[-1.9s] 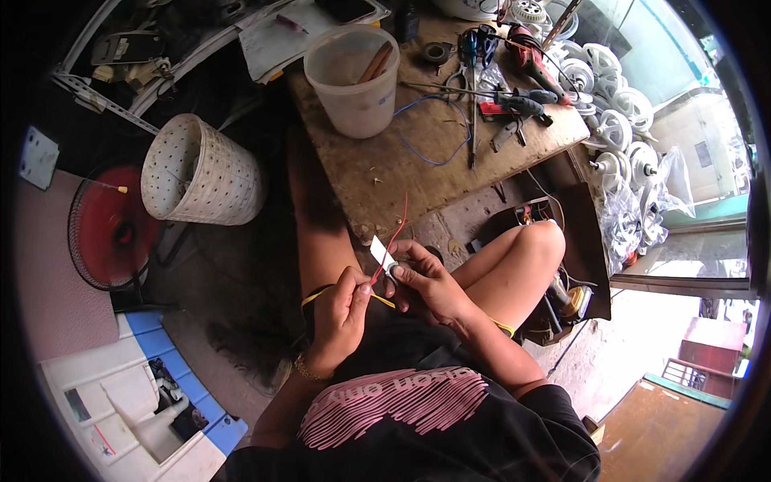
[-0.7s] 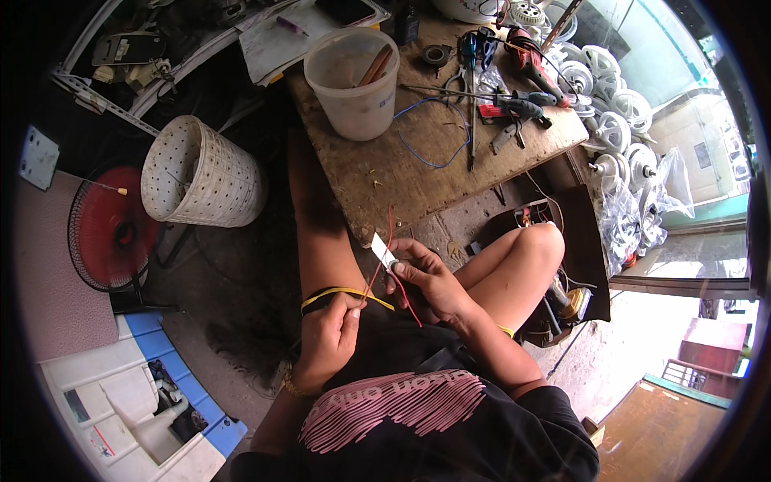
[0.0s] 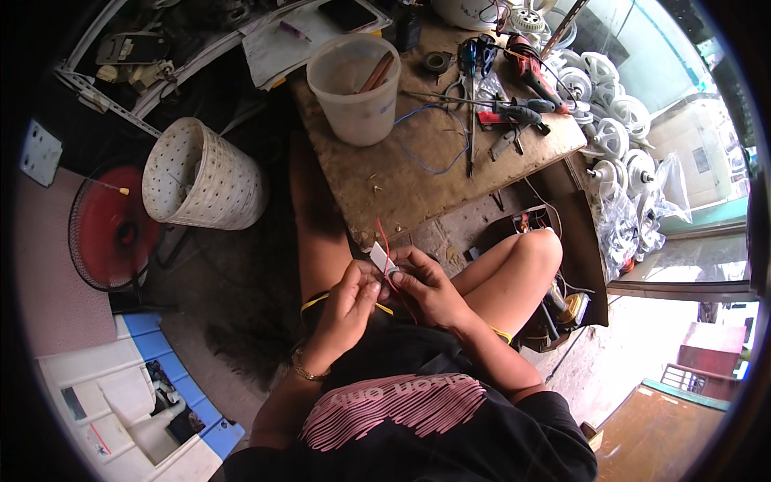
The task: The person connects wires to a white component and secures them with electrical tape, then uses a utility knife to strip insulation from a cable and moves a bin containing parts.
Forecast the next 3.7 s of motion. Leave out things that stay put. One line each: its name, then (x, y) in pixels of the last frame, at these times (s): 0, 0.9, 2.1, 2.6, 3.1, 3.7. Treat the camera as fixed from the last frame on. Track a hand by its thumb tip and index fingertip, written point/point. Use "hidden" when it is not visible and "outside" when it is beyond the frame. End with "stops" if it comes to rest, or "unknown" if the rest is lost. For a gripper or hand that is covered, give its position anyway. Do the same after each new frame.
knife with reddish-brown handle: (395, 275) (398, 277) (397, 282) (403, 280) (403, 288) (402, 289)
red insulated wire: (388, 265) (390, 267) (399, 261) (406, 262) (406, 266) (403, 271)
left hand: (376, 282)/(381, 283) (384, 279)/(380, 283) (382, 280)/(383, 278) (387, 284)/(389, 285) (388, 286)/(393, 288) (386, 294)/(392, 293)
right hand: (393, 271)/(385, 253) (396, 274)/(387, 265) (394, 281)/(388, 261) (401, 277)/(398, 265) (401, 289)/(393, 270) (399, 290)/(391, 272)

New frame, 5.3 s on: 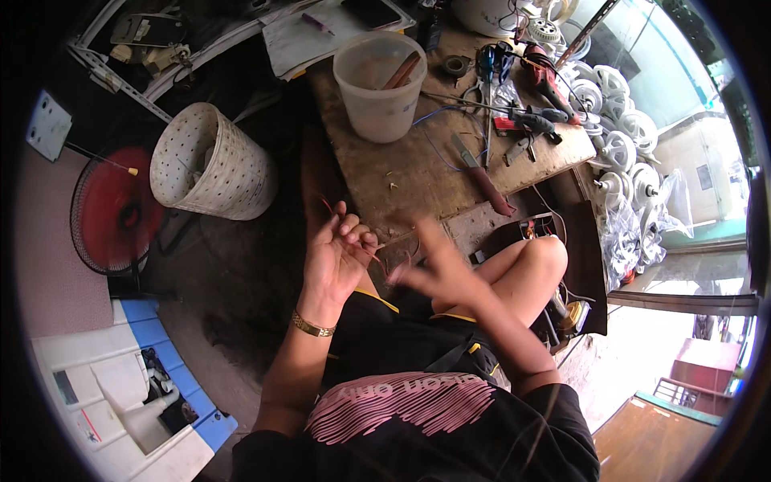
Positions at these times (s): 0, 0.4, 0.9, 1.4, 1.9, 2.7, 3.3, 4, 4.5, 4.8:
red insulated wire: (359, 242) (359, 226) (366, 232) (414, 239) (415, 231) (414, 274) (414, 247) (323, 250) (274, 230) hidden
bare copper wire: hidden hidden hidden hidden hidden hidden hidden (450, 249) (566, 315) (510, 239)
left hand: (338, 214)/(345, 205) (322, 203)/(347, 183) (295, 212)/(327, 199) (407, 258)/(400, 234) (402, 233)/(408, 235) (359, 205)/(369, 205) (389, 225)/(407, 231) (262, 214)/(274, 212) (296, 256)/(288, 264) (366, 294)/(369, 274)
right hand: (395, 273)/(400, 217) (407, 251)/(400, 249) (440, 233)/(431, 247) (440, 230)/(429, 243) (450, 219)/(441, 227) (439, 273)/(427, 269) (438, 261)/(430, 265) (497, 256)/(487, 258) (579, 237)/(569, 245) (513, 245)/(507, 243)

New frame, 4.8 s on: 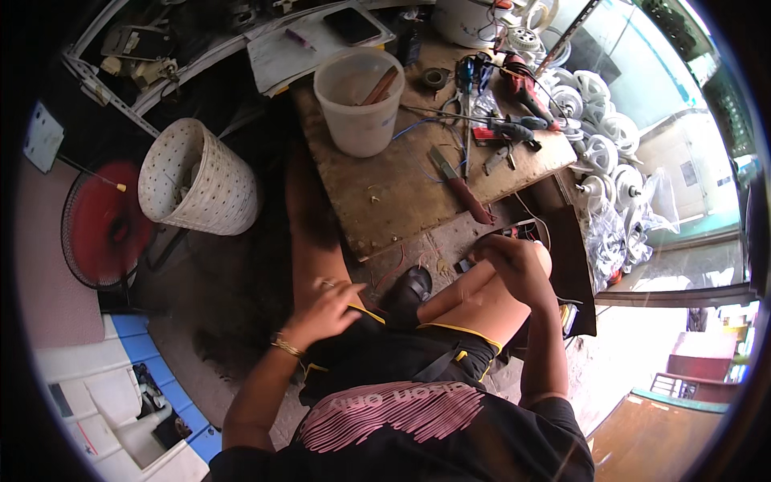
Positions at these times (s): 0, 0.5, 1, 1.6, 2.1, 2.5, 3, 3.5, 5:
bare copper wire: (488, 247) (428, 231) (396, 230) (400, 227) (412, 235) (375, 231) (385, 247) (386, 245) (370, 251)
left hand: (351, 308)/(352, 288) (429, 244)/(433, 237) (374, 215)/(382, 223) (388, 231)/(399, 235) (385, 249)/(389, 255) (348, 214)/(354, 212) (365, 222)/(370, 213) (383, 249)/(394, 243) (362, 247)/(362, 252)
right hand: (491, 253)/(485, 252) (449, 226)/(442, 225) (421, 234)/(412, 242) (409, 234)/(410, 220) (481, 200)/(472, 213) (417, 252)/(416, 252) (396, 274)/(402, 265) (394, 258)/(395, 247) (382, 267)/(379, 258)

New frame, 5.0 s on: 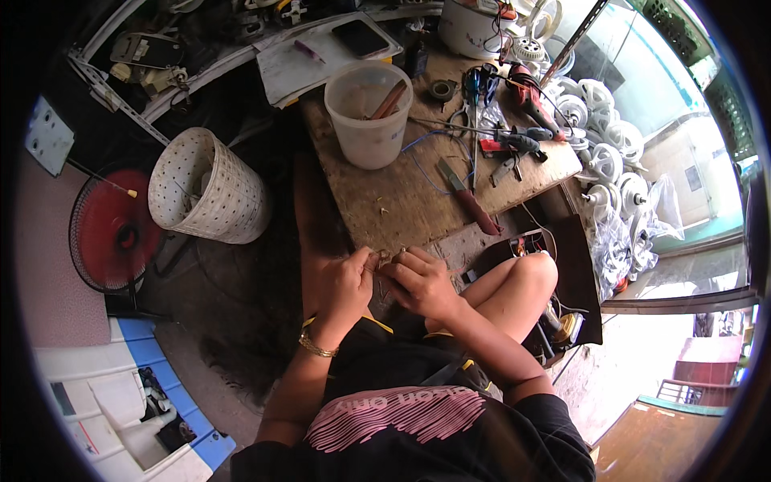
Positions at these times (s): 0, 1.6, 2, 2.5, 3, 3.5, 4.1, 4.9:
bare copper wire: (379, 261) (390, 263) (386, 255) (379, 260) (370, 268) (384, 262) (389, 252) (392, 211)
left hand: (372, 257)/(372, 263) (378, 264)/(378, 264) (383, 263)/(379, 259) (381, 263)/(389, 263) (382, 275)/(371, 292) (370, 260)/(370, 258) (372, 249)/(378, 243) (383, 224)/(383, 218)
right hand: (391, 277)/(389, 268) (396, 265)/(393, 270) (393, 261)/(400, 253) (387, 259)/(385, 278) (410, 276)/(373, 265) (394, 271)/(393, 268) (394, 253)/(397, 252) (405, 227)/(403, 211)

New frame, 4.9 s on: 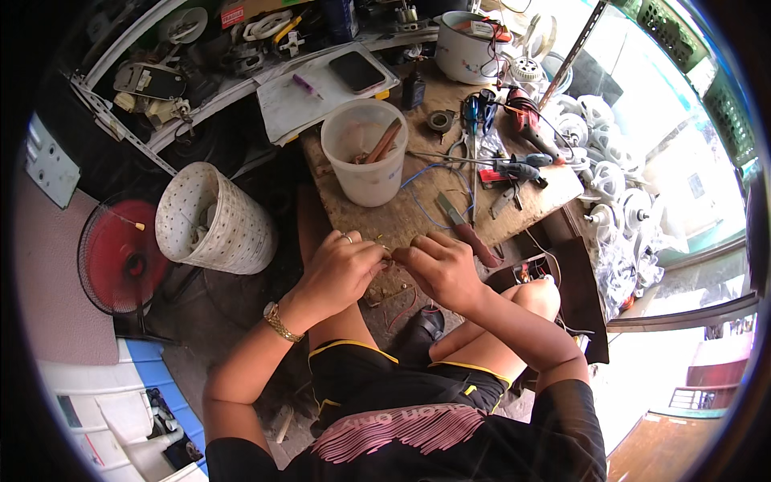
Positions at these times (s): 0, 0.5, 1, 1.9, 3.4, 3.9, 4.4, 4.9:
knife with reddish-brown handle: (466, 230) (466, 230) (455, 219) (447, 246) (442, 292) (398, 319) (400, 325) (408, 325)
bare copper wire: (389, 253) (397, 246) (363, 130) hidden hidden hidden hidden hidden
blue insulated wire: (416, 199) (416, 199) (416, 199) (416, 199) (396, 292) (412, 296) (412, 303) (414, 309)
left hand: (381, 266)/(381, 259) (372, 244)/(379, 235) (346, 134)/(351, 121) (412, 235)/(415, 226) (379, 308)/(379, 313) (385, 319)/(389, 321) (386, 329)/(384, 333) (385, 338)/(383, 344)
right hand: (403, 267)/(399, 253) (411, 241)/(407, 259) (445, 225)/(455, 196) (434, 243)/(435, 239) (447, 285)/(438, 284) (394, 320)/(391, 305) (395, 327)/(393, 314) (404, 324)/(402, 312)

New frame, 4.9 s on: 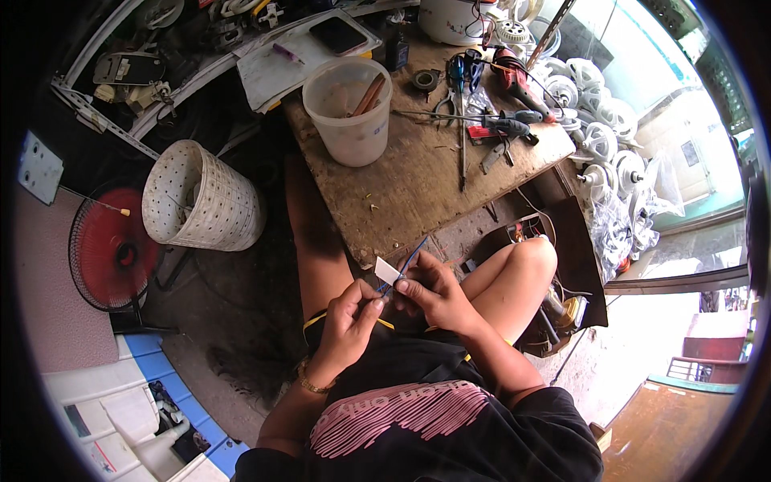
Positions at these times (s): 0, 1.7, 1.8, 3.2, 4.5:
knife with reddish-brown handle: (402, 283) (426, 276) (427, 295) (407, 277) (393, 286)
blue insulated wire: (407, 263) (396, 286) (396, 275) (393, 246) (398, 263)
right hand: (398, 282)/(396, 269) (420, 272)/(415, 242) (420, 291)/(410, 248) (409, 267)/(401, 275) (389, 286)/(389, 281)

